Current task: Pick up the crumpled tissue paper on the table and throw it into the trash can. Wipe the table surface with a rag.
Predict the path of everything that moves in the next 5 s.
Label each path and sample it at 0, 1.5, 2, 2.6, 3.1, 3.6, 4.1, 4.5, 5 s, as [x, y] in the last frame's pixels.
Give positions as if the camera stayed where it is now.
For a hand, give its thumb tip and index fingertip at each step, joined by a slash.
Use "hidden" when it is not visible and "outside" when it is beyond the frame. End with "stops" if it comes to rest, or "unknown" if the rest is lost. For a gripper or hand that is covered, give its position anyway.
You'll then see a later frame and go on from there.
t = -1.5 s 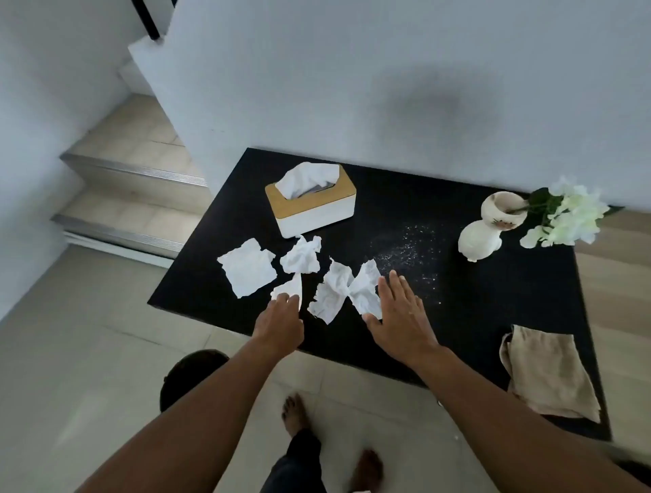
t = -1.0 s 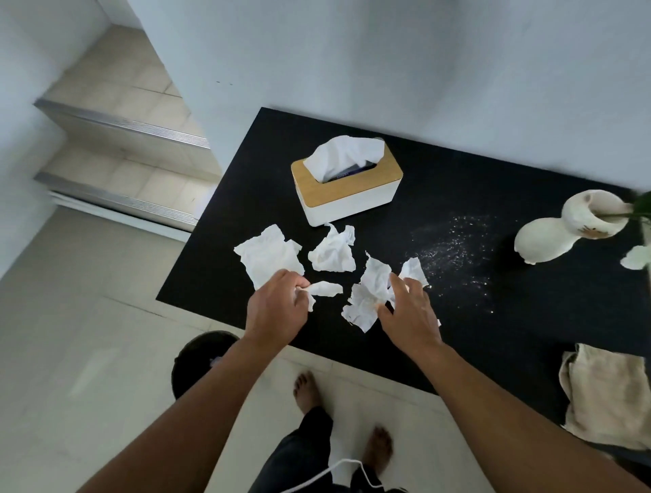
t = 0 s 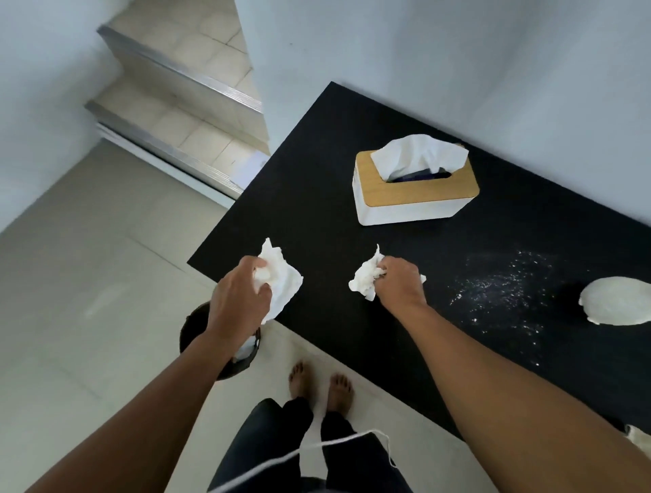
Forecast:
flat crumpled white tissue: [278, 280] [182, 356] hidden hidden hidden hidden hidden hidden hidden
beige folded rag: [641, 440] [641, 440] [641, 440] [641, 440] [641, 440] [645, 480] [557, 396] [621, 435] [508, 385]
left hand: [259, 287]/[262, 273] [161, 368]/[173, 353] [177, 322]/[184, 299] [416, 335]/[415, 280] [511, 414]/[511, 357] [483, 413]/[491, 364] [481, 412]/[489, 362] [481, 409]/[489, 358] [454, 382]/[435, 320]
right hand: [381, 277]/[378, 279] [213, 345]/[217, 330] [215, 311]/[226, 291] [463, 347]/[498, 320] [592, 446]/[636, 433] [608, 458]/[647, 454] [526, 431]/[544, 403] [616, 411]/[646, 405] [493, 378]/[523, 360]

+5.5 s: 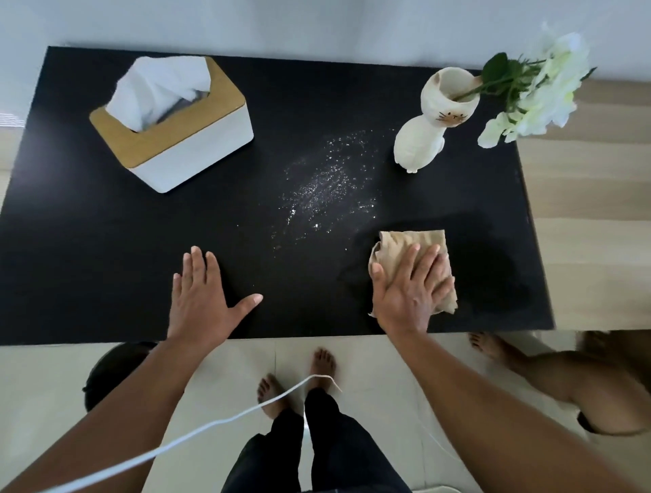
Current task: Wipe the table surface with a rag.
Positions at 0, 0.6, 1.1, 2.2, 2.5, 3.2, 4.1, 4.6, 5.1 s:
beige folded rag: [412, 272] [390, 286] [324, 284] [245, 227] [257, 256] [244, 242] [267, 283] [275, 276] [288, 247]
left hand: [257, 292]/[202, 251] [247, 300]/[203, 250] [211, 289]/[165, 242] [187, 275]/[166, 245] [183, 274]/[165, 246] [184, 274]/[166, 246] stops
right hand: [380, 267]/[417, 251] [363, 292]/[393, 269] [300, 306]/[315, 273] [228, 248]/[231, 214] [238, 285]/[242, 251] [228, 267]/[227, 237] [246, 305]/[246, 274] [259, 301]/[259, 268] [271, 276]/[273, 244]

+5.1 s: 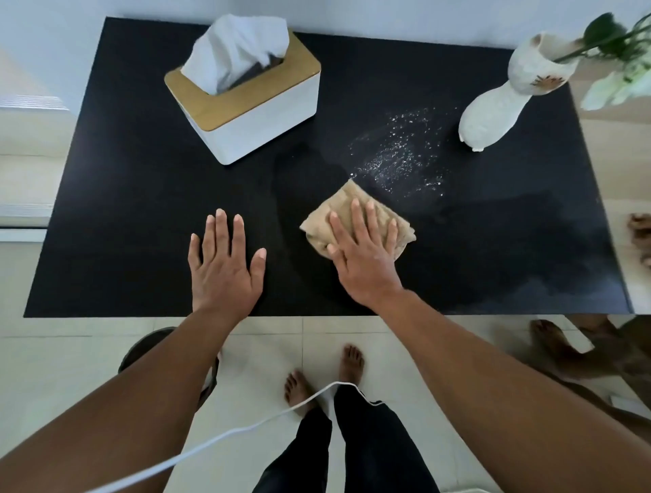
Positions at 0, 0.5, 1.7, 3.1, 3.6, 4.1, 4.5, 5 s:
beige folded rag: [356, 224] [357, 222] [287, 191] [210, 124] [297, 90] [326, 161] [296, 190] [381, 170]
white tissue box with wooden lid: [244, 89] [244, 89] [225, 58] [116, 49] [113, 64] [182, 72] [231, 68] [249, 73]
left hand: [257, 248]/[231, 220] [285, 211]/[265, 181] [228, 93]/[173, 28] [121, 78]/[62, 31] [118, 94]/[59, 45] [178, 101]/[127, 42] [230, 101]/[186, 38] [257, 112]/[215, 48]
right hand: [339, 252]/[339, 221] [341, 247]/[337, 215] [265, 221]/[265, 187] [180, 143]/[181, 113] [261, 106]/[276, 82] [308, 180]/[312, 154] [277, 211]/[280, 180] [356, 185]/[366, 161]

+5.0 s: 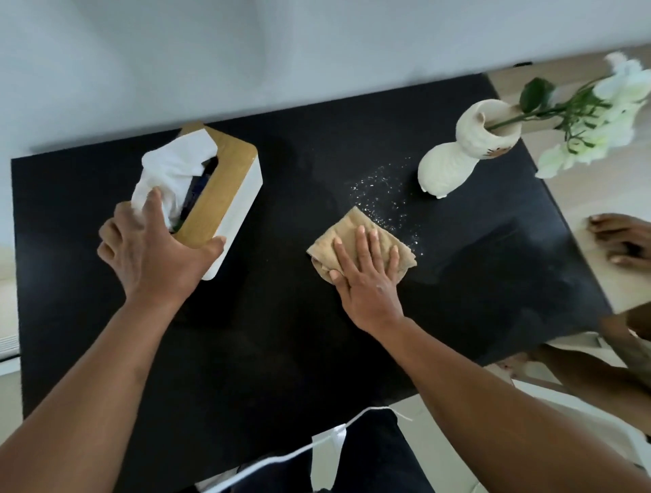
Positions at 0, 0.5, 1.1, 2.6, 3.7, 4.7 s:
beige folded rag: [360, 250] [420, 254] [431, 256] [451, 159] [378, 204] [398, 210]
white tissue box with wooden lid: [198, 198] [175, 210] stops
white cat vase with flowers: [467, 150] [467, 150] [455, 153] [290, 172] [268, 190] [277, 185]
left hand: [221, 241]/[155, 193] [368, 219]/[350, 184] [492, 162]/[472, 141] [330, 167]/[306, 149] [307, 184]/[285, 173] [317, 177]/[289, 169]
right hand: [340, 273]/[342, 243] [404, 278]/[402, 247] [408, 279]/[402, 247] [427, 156]/[426, 142] [377, 228]/[360, 208] [388, 233]/[369, 212]

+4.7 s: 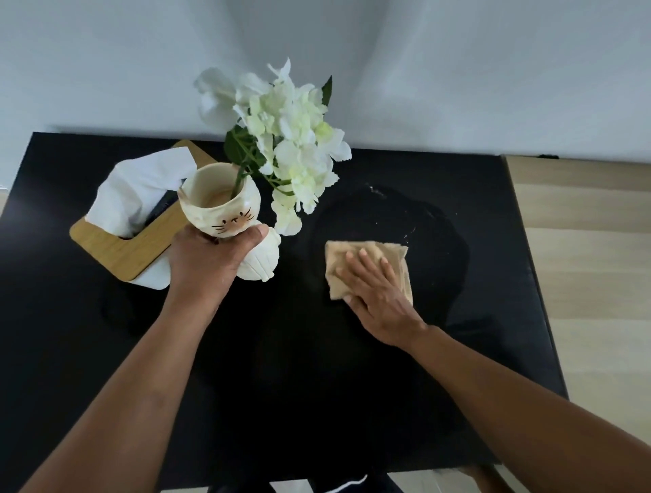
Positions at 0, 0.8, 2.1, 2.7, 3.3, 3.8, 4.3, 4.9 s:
beige folded rag: [368, 272] [389, 202] [449, 214] [459, 241] [464, 301] [387, 337] [417, 355] [434, 381]
white cat vase with flowers: [234, 222] [250, 226] [328, 182] [334, 190] stops
left hand: [266, 227]/[248, 210] [280, 232]/[262, 209] [355, 194]/[337, 174] [319, 269]/[293, 228] [309, 291]/[289, 256] [303, 297]/[287, 255] [264, 373]/[244, 335] [264, 381]/[246, 340]
right hand: [350, 293]/[340, 265] [351, 200]/[361, 181] [408, 207]/[420, 188] [421, 237]/[431, 214] [433, 304]/[440, 273] [352, 354]/[357, 318] [370, 368]/[385, 334] [379, 383]/[398, 351]

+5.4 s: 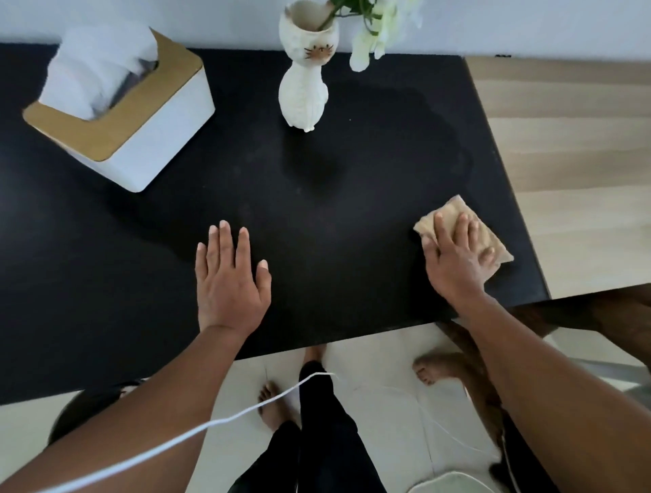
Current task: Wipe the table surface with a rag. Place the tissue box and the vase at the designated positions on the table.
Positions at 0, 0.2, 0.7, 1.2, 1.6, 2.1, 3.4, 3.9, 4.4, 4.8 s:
beige folded rag: [463, 239] [396, 194] [401, 265] [275, 185] [302, 288] [343, 255] [516, 261] [508, 259] [508, 259] hidden
left hand: [258, 261]/[235, 231] [257, 261]/[234, 230] [237, 259]/[216, 232] [167, 284]/[141, 255] [161, 289]/[142, 259] [188, 282]/[159, 255] [315, 257]/[299, 213] [281, 237]/[275, 219] [76, 166]/[89, 176] [64, 136]/[52, 139]
right hand: [429, 237]/[441, 215] [359, 189]/[374, 168] [376, 283]/[379, 250] [238, 196]/[241, 167] [285, 322]/[267, 287] [307, 273]/[316, 237] [471, 241]/[504, 233] [362, 236]/[375, 215] [174, 129]/[190, 122] [148, 37]/[185, 18]

